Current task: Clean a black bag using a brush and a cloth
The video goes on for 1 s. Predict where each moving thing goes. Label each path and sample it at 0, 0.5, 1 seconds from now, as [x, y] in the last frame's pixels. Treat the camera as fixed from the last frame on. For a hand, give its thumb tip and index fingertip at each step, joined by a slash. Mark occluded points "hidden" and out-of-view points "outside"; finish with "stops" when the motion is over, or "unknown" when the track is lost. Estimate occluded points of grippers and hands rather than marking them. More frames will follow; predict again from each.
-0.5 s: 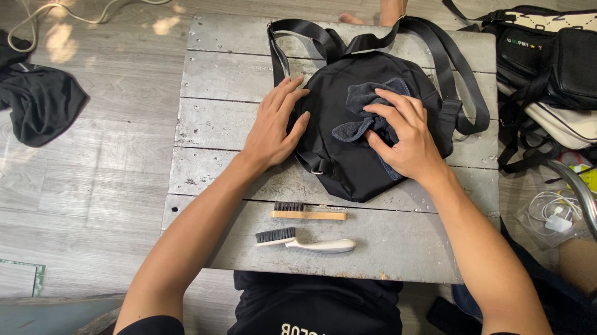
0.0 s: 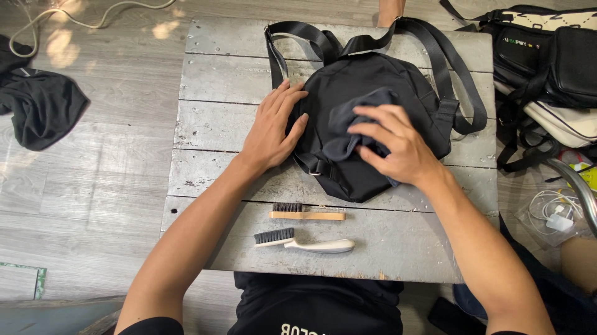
dark blue-gray cloth: [360, 125] [331, 118] [325, 127]
left hand: [309, 117]/[309, 94] [311, 137]/[311, 98] [308, 138]/[312, 97]
right hand: [360, 143]/[352, 126] [337, 123]/[326, 111] [332, 141]/[320, 128]

